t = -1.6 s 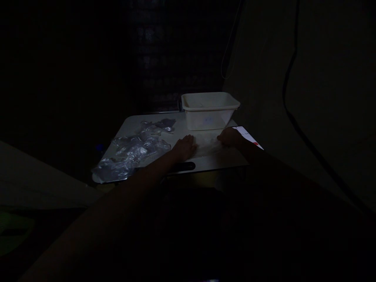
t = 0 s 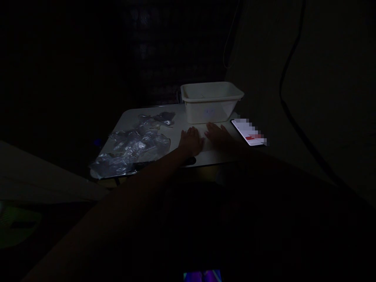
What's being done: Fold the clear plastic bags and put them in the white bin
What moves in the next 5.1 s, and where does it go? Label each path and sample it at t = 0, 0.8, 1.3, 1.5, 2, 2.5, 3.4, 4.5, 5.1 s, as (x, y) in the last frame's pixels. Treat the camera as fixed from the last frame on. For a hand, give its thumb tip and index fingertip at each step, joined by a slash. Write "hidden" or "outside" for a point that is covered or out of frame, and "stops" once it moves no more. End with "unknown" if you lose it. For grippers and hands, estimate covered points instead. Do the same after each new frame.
clear plastic bag: (206, 141) (204, 141) (204, 142) (204, 141) (205, 142) (205, 141) (209, 142) (203, 121) (198, 137)
left hand: (203, 140)/(196, 130) (205, 143)/(191, 132) (203, 139)/(195, 131) (202, 141)/(194, 132) (202, 141)/(189, 131) (205, 144)/(203, 131) (206, 152)/(203, 155) (184, 120)/(191, 119) (186, 133)/(190, 132)
right hand: (208, 137)/(205, 131) (211, 139)/(208, 134) (205, 137)/(203, 130) (205, 139)/(204, 131) (213, 139)/(210, 132) (211, 139)/(206, 133) (211, 138)/(206, 132) (226, 113)/(208, 123) (213, 127)/(208, 130)

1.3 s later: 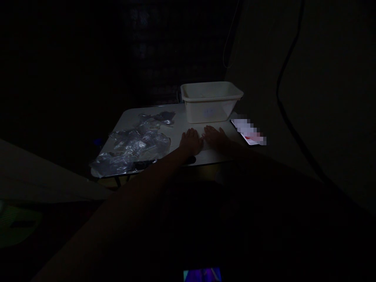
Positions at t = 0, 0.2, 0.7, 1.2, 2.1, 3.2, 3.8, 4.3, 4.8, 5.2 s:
clear plastic bag: (204, 141) (204, 141) (204, 141) (205, 140) (209, 142) (203, 120) (197, 137) (197, 136) stops
left hand: (203, 139)/(195, 131) (202, 141)/(194, 132) (202, 141)/(189, 131) (205, 143)/(202, 131) (205, 151)/(203, 154) (184, 119)/(191, 119) (186, 133)/(190, 131) (185, 133)/(189, 132) (183, 132)/(184, 130) (182, 134)/(183, 130)
right hand: (204, 136)/(203, 130) (205, 139)/(203, 131) (212, 139)/(210, 132) (211, 139)/(206, 133) (211, 137)/(206, 132) (226, 113)/(208, 123) (212, 127)/(208, 130) (212, 132)/(211, 131) stops

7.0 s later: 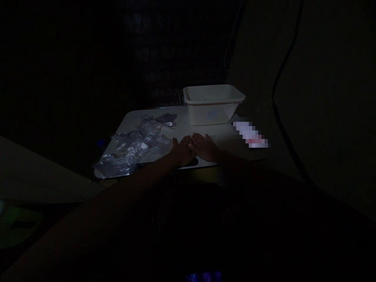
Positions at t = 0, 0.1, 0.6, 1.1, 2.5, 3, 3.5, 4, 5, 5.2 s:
clear plastic bag: (197, 149) (197, 149) (196, 148) (198, 146) (199, 145) (191, 148) (192, 136) (196, 130) (196, 136) (198, 136)
right hand: (189, 146)/(191, 138) (190, 146)/(191, 138) (196, 145)/(196, 137) (205, 145)/(202, 138) (205, 137)/(205, 136) (196, 130)/(193, 123) (199, 128)/(197, 130) (200, 131)/(201, 131) (208, 131)/(204, 130) (207, 127)/(201, 126)

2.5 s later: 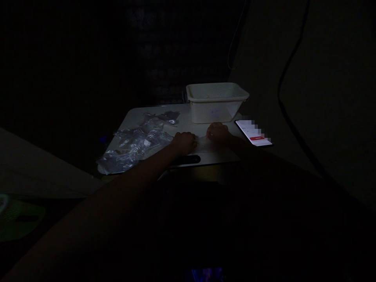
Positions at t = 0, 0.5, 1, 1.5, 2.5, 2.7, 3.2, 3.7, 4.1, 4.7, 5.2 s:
clear plastic bag: (201, 143) (194, 146) (195, 133) (199, 127) (199, 134) (201, 134) (197, 144) stops
left hand: (196, 143)/(194, 142) (196, 137)/(195, 140) (193, 128)/(193, 126) (194, 129)/(191, 130) (187, 131)/(189, 132) (195, 135)/(194, 128) (200, 148)/(199, 136) (201, 149)/(198, 136) unknown
right hand: (208, 135)/(208, 134) (198, 127)/(196, 121) (202, 126)/(200, 127) (203, 129)/(204, 129) (211, 129)/(206, 128) (210, 125)/(203, 124) (193, 140)/(193, 135) unknown

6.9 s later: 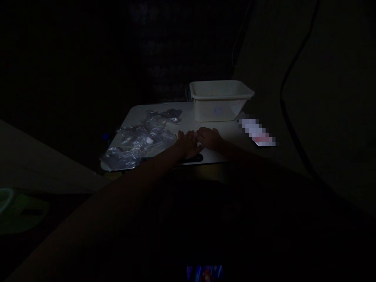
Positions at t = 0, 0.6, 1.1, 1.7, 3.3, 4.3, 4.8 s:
clear plastic bag: (199, 143) (203, 140) (199, 138) (199, 137) (197, 121) (200, 121) (216, 109)
left hand: (204, 146)/(198, 136) (202, 137)/(197, 139) (194, 130)/(196, 132) (193, 130)/(191, 132) (193, 127)/(190, 128) (193, 127)/(192, 128) unknown
right hand: (197, 136)/(196, 134) (202, 134)/(202, 135) (199, 129)/(196, 129) (199, 128)/(200, 133) (201, 127)/(203, 127) (205, 123)/(208, 124) (223, 111)/(226, 114)

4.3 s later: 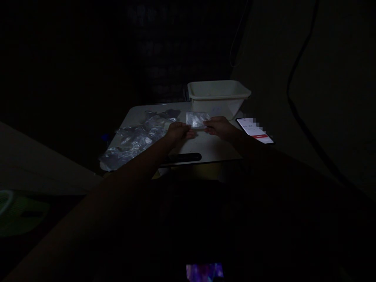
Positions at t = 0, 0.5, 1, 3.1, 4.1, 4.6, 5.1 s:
clear plastic bag: (198, 121) (214, 109) (241, 76) (224, 112) hidden hidden hidden
white plastic bin: (218, 99) (218, 99) (219, 91) (221, 97) (217, 95) stops
right hand: (204, 122)/(206, 123) (221, 111)/(224, 113) (244, 81)/(248, 87) (244, 97)/(241, 102) (248, 88)/(251, 84) (192, 118)/(191, 122) (174, 122)/(174, 125)

